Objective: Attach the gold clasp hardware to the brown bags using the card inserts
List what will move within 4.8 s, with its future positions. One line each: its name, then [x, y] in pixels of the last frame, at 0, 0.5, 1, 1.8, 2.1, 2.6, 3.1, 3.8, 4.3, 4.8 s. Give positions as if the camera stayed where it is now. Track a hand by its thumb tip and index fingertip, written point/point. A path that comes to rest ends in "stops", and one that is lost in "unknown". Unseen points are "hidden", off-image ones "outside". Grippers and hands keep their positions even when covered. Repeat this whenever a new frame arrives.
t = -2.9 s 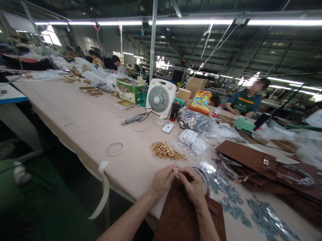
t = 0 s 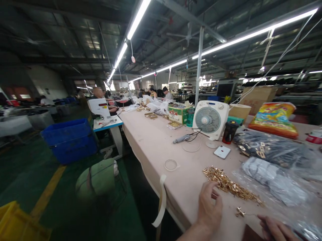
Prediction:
thin roll of tape: [171, 165] [172, 166] [204, 188] [221, 202] [221, 202] [211, 200] [208, 200] [208, 199] [206, 196] [186, 170]
left hand: [218, 199]/[218, 183] [176, 174]/[179, 166] [208, 200]/[213, 195] [228, 217]/[233, 214] [228, 217]/[233, 213] [227, 217]/[235, 216] [228, 217]/[229, 219] [228, 218]/[229, 221] [226, 214]/[228, 215] [198, 178]/[202, 178]

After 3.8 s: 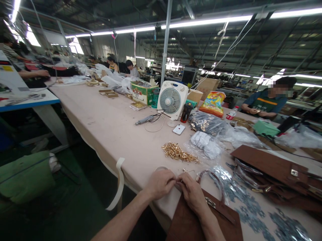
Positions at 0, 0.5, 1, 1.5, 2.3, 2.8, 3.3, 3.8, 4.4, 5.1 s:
thin roll of tape: [162, 171] [161, 170] [144, 151] [139, 148] stops
gold clasp piece: [185, 171] [185, 171] [185, 171] [185, 171] [196, 169] [200, 169] stops
left hand: [175, 182]/[176, 183] [174, 180]/[176, 179] [155, 156]/[159, 155] [154, 150]/[157, 142] [197, 168]/[196, 168] [199, 168]/[196, 169] [201, 171]/[198, 171] [202, 171]/[198, 172] [200, 172]/[198, 172] [200, 168]/[197, 170]
right hand: [180, 182]/[177, 184] [196, 174]/[197, 173] [207, 171]/[207, 170] [214, 170]/[213, 170] [217, 169]/[216, 170] [210, 170]/[207, 168] [207, 170]/[205, 168] [207, 170]/[205, 168] [205, 170]/[204, 168] [208, 169]/[206, 165]

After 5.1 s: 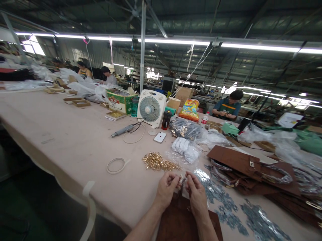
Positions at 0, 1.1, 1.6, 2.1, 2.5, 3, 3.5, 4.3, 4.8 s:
brown bag with handle: [182, 223] [182, 223] [182, 223] [182, 223] [182, 223] [182, 223] outside outside outside
gold clasp piece: [181, 180] [182, 179] [181, 180] [182, 180] [182, 179] [204, 177] [210, 213] [207, 211] [197, 210]
left hand: [179, 177]/[177, 180] [180, 180]/[180, 181] [181, 182]/[182, 184] [181, 181]/[180, 177] [181, 182]/[180, 177] [181, 182]/[180, 175] [184, 189]/[187, 186] outside outside
right hand: [187, 177]/[185, 173] [186, 177]/[180, 178] [185, 177]/[181, 182] [185, 177]/[181, 178] [185, 177]/[182, 177] [208, 178]/[206, 179] [215, 209]/[211, 208] [212, 211]/[210, 208] [201, 209]/[199, 206]

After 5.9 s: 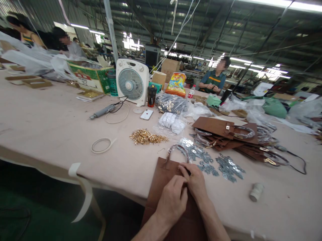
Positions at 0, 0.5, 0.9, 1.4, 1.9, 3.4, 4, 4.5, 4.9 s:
brown bag with handle: [170, 200] [170, 200] [170, 200] [182, 198] [207, 193] [205, 186] [205, 186] [202, 185] [201, 185]
left hand: [183, 188]/[189, 185] [176, 170]/[181, 169] [175, 170]/[180, 166] [164, 166]/[161, 154] [178, 162]/[175, 160] stops
right hand: [181, 167]/[179, 165] [182, 169]/[179, 164] [182, 171]/[179, 165] [184, 172]/[180, 166] [187, 171]/[183, 165] [186, 171]/[182, 167] [185, 171]/[180, 166] [187, 176]/[179, 165] [187, 177]/[180, 167]

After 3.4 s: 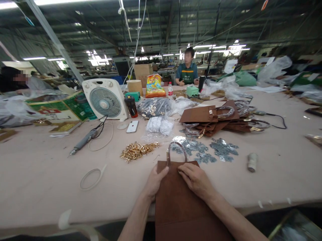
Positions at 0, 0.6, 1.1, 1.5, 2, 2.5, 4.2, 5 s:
brown bag with handle: [179, 202] [179, 202] [177, 201] [175, 203] [159, 210] [147, 223] [134, 213] [146, 206]
left hand: [170, 168]/[170, 163] [170, 168]/[170, 164] [169, 167]/[170, 164] [169, 168]/[170, 164] [166, 174]/[161, 165] [158, 171]/[158, 167] [160, 172]/[163, 168] [158, 171]/[163, 166]
right hand: [183, 172]/[178, 169] [182, 172]/[177, 168] [186, 176]/[175, 168] [186, 177]/[176, 170] [185, 180]/[176, 172] [182, 179]/[179, 169] [151, 152]/[149, 147] [151, 146]/[152, 146]

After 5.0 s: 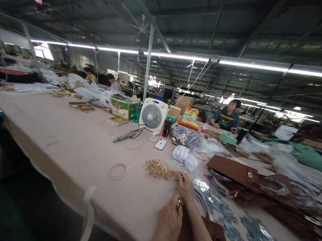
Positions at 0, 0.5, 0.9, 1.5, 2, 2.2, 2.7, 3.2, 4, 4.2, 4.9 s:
brown bag with handle: [199, 228] outside outside outside outside outside outside [181, 239] [181, 225] [181, 222] hidden
gold clasp piece: hidden [196, 185] [201, 196] [184, 201] [182, 204] [181, 203] [180, 203] hidden hidden hidden hidden
left hand: [178, 205]/[184, 203] [180, 204]/[183, 199] [181, 202]/[183, 198] [172, 192]/[173, 190] [171, 192]/[174, 193] [172, 193]/[174, 193] [173, 193]/[177, 193] [171, 195]/[177, 199] [164, 197]/[166, 185] [164, 197]/[164, 183] unknown
right hand: [179, 174]/[177, 174] [197, 186]/[197, 186] [204, 198]/[201, 190] [187, 206]/[184, 201] [183, 209]/[183, 203] [181, 209]/[181, 202] [179, 205]/[179, 200] [175, 205]/[176, 203] [161, 177]/[161, 178] [158, 177]/[158, 179] [157, 181]/[159, 183]

